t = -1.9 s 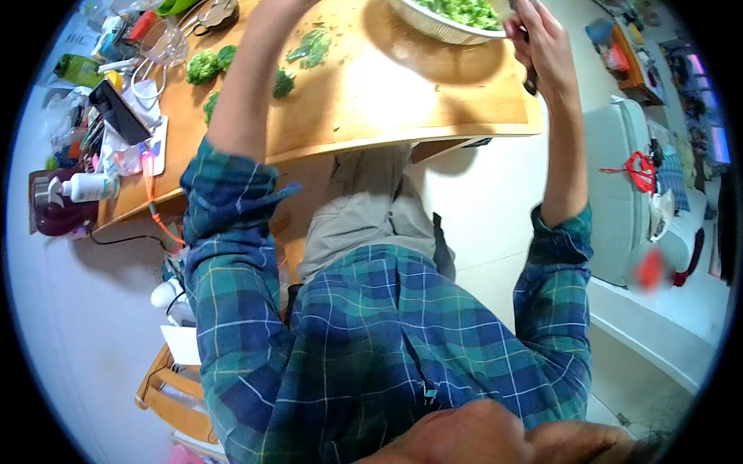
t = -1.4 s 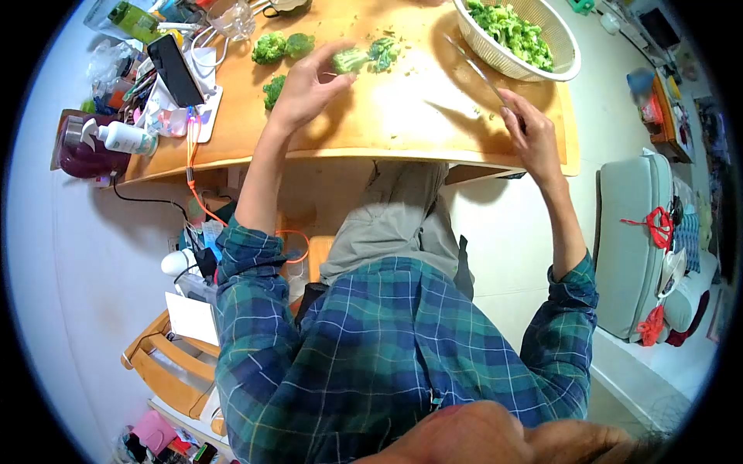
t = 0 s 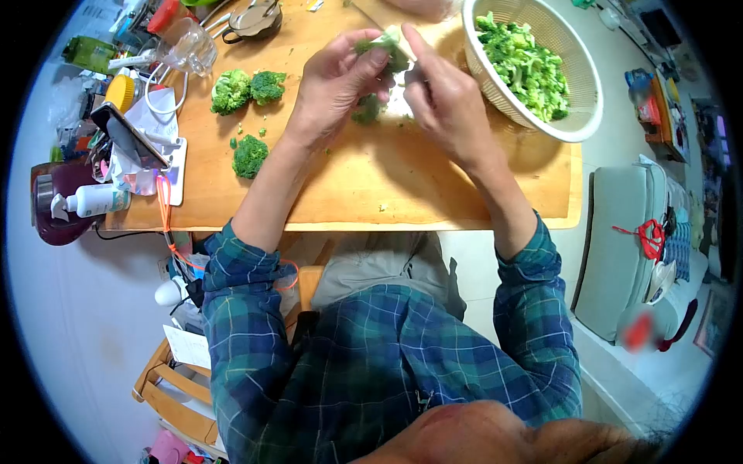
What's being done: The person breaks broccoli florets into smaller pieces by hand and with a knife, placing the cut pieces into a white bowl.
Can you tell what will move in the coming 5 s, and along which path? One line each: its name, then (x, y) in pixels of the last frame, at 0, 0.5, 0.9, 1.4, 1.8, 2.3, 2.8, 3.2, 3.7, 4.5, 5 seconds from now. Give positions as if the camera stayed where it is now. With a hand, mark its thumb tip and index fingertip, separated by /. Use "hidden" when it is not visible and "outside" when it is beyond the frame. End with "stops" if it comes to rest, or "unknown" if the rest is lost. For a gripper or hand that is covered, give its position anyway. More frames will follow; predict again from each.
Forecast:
kitchen knife with black handle: (395, 37) (519, 138) (581, 120) (564, 124) (554, 122) (563, 123) (581, 110) (613, 130) (485, 53) (437, 17) (448, 20)
broccoli floret with pale stalk: (384, 49) (551, 133) (571, 172) (572, 146) (570, 136) (571, 134) (579, 129) (580, 125) (453, 70) (386, 37) (376, 36)
left hand: (382, 54)/(389, 47) (523, 171)/(529, 126) (563, 177)/(559, 158) (563, 161)/(563, 136) (570, 147)/(569, 110) (574, 148)/(568, 105) (571, 148)/(574, 120) (573, 151)/(578, 102) (468, 92)/(457, 42) (372, 11)/(398, 16) (398, 38)/(399, 34)
right hand: (410, 85)/(411, 31) (552, 182)/(573, 133) (593, 162)/(604, 126) (588, 160)/(600, 121) (578, 168)/(593, 125) (587, 168)/(605, 126) (599, 157)/(609, 119) (604, 159)/(590, 136) (494, 81)/(464, 83) (449, 16)/(412, 13) (416, 36)/(413, 33)

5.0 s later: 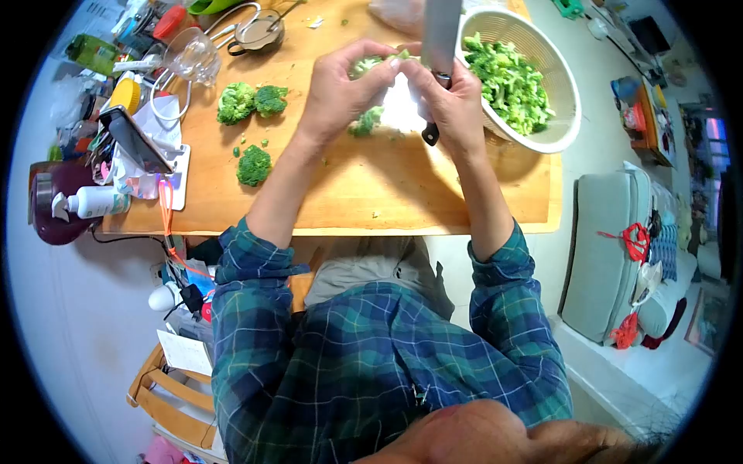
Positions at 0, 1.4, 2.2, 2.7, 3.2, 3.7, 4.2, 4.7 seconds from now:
kitchen knife with black handle: (439, 49) (406, 50) (406, 48) (420, 47) (408, 48) (415, 49) (411, 50) (409, 53)
broccoli floret with pale stalk: (377, 64) (384, 56) (387, 59) (396, 59) (388, 69) (380, 58) (387, 57) (393, 64)
left hand: (395, 64)/(396, 59) (377, 57)/(382, 45) (387, 61)/(385, 52) (389, 64)/(390, 50) (387, 77)/(389, 61) (374, 52)/(385, 50) (389, 62)/(394, 59) (393, 72)/(401, 67)
right hand: (411, 63)/(408, 59) (418, 60)/(401, 76) (417, 62)/(400, 59) (426, 56)/(410, 61) (415, 64)/(401, 75) (420, 61)/(395, 62) (414, 65)/(397, 69) (414, 63)/(404, 64)

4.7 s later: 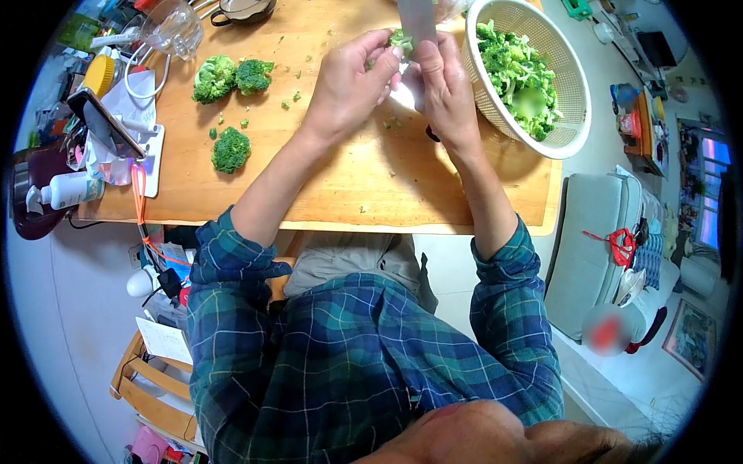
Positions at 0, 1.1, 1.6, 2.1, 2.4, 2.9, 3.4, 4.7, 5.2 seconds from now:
kitchen knife with black handle: (420, 32) (444, 32) (445, 41) (424, 36) (430, 36) (429, 34) (440, 37) (519, 49) (582, 160)
broccoli floret with pale stalk: (399, 43) (398, 56) (380, 57) (390, 41) (396, 41) (408, 49) (397, 50) (408, 28) hidden
left hand: (399, 52)/(408, 48) (391, 60)/(409, 46) (387, 42)/(400, 42) (401, 49)/(390, 33) (403, 48)/(392, 34) (411, 65)/(401, 52) (405, 48)/(410, 43) (431, 29)/(432, 20) (438, 149)/(444, 109)
right hand: (426, 44)/(412, 45) (435, 42)/(410, 42) (420, 55)/(412, 53) (432, 46)/(404, 56) (435, 44)/(406, 54) (429, 46)/(415, 43) (457, 37)/(417, 41) (538, 56)/(513, 58) (577, 188)/(561, 161)

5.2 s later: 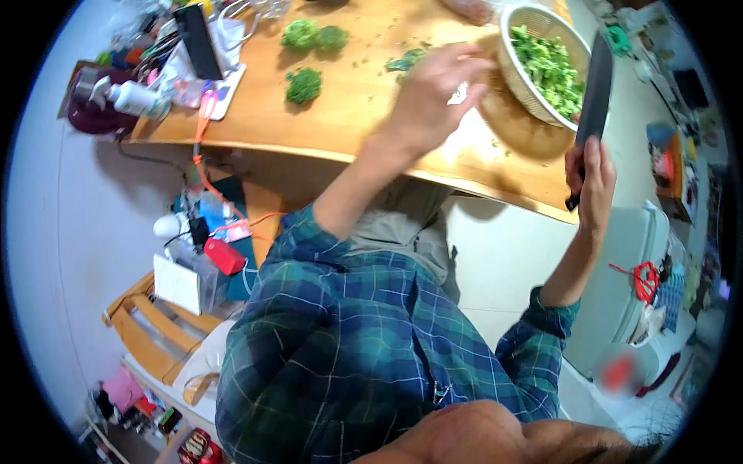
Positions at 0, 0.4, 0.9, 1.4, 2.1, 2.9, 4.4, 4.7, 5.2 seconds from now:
kitchen knife with black handle: (592, 116) (487, 117) (465, 34) (447, 2) (445, 4) (438, 4) (449, 7) (442, 7) (450, 3)
dark green broccoli floret: (303, 85) (300, 61) (423, 19) (423, 10) (428, 12) (423, 24) (425, 15) (417, 29) (420, 21)
left hand: (473, 85)/(477, 53) (306, 77)/(304, 54) (403, 4)/(422, 24) (420, 18)/(422, 5) (415, 25)/(412, 4) (412, 18)/(413, 6) outside (412, 7)/(411, 15) (411, 12)/(408, 9)
right hand: (590, 138)/(576, 121) (497, 145)/(496, 127) (465, 56)/(461, 36) (432, 7)/(432, 18) (442, 5)/(436, 16) (441, 8)/(428, 27) (437, 14)/(437, 16) (426, 19)/(428, 15) (425, 20)/(429, 5)

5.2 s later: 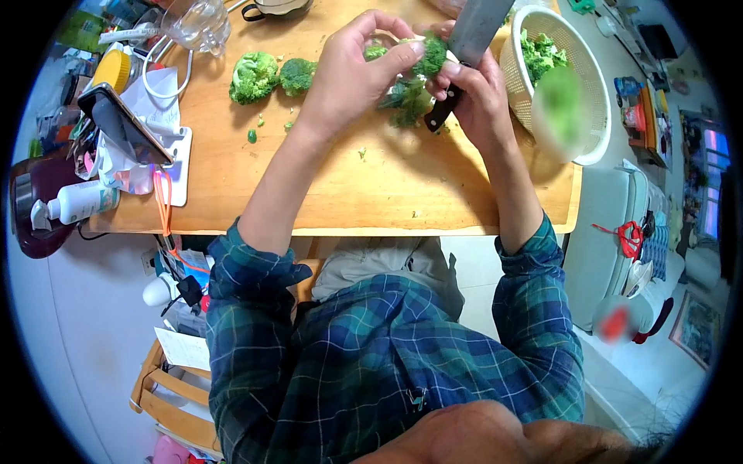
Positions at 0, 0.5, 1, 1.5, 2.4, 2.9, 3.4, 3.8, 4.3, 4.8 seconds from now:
kitchen knife with black handle: (474, 35) (474, 43) (491, 39) (518, 41) (487, 36) (507, 39) (488, 34) (455, 41) (488, 42) (465, 48)
dark green broccoli floret: (427, 57) (428, 62) (443, 58) (465, 53) (456, 66) (463, 52) (439, 26) (424, 47) (444, 46) (425, 41)
left hand: (418, 48)/(409, 39) (418, 60)/(414, 51) (394, 42)/(401, 35) (387, 39)/(410, 27) (549, 50)/(556, 27) outside/(438, 3) (434, 47)/(426, 32) (414, 56)/(415, 44) (405, 39)/(415, 41) (415, 49)/(413, 31)
right hand: (441, 64)/(438, 31) (428, 74)/(435, 41) (471, 61)/(457, 39) (485, 57)/(482, 32) (457, 56)/(443, 56) (487, 45)/(462, 37) (470, 48)/(448, 21) (429, 69)/(431, 49) (455, 57)/(451, 59) (449, 51)/(432, 38)

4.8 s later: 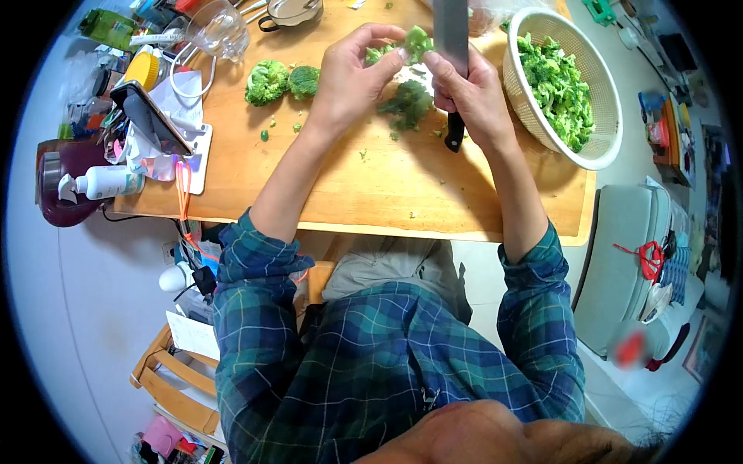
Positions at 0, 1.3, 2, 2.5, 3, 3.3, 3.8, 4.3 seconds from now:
kitchen knife with black handle: (452, 49) (490, 53) (617, 176) (592, 175) (586, 165) (603, 158) (590, 152) (591, 146)
dark green broccoli floret: (413, 45) (415, 43) (605, 128) (582, 174) (578, 169) (584, 149) (589, 150) (585, 144)
left hand: (404, 53)/(403, 36) (432, 58)/(427, 38) (615, 162)/(611, 136) (593, 190)/(589, 187) (593, 180)/(592, 176) (593, 166)/(589, 163) (595, 163)/(592, 154) (594, 156)/(594, 146)
right hand: (434, 53)/(422, 42) (484, 86)/(474, 53) (610, 210)/(640, 187) (599, 208)/(621, 183) (597, 205)/(614, 175) (603, 194)/(619, 164) (607, 186)/(621, 155) (605, 186)/(622, 155)

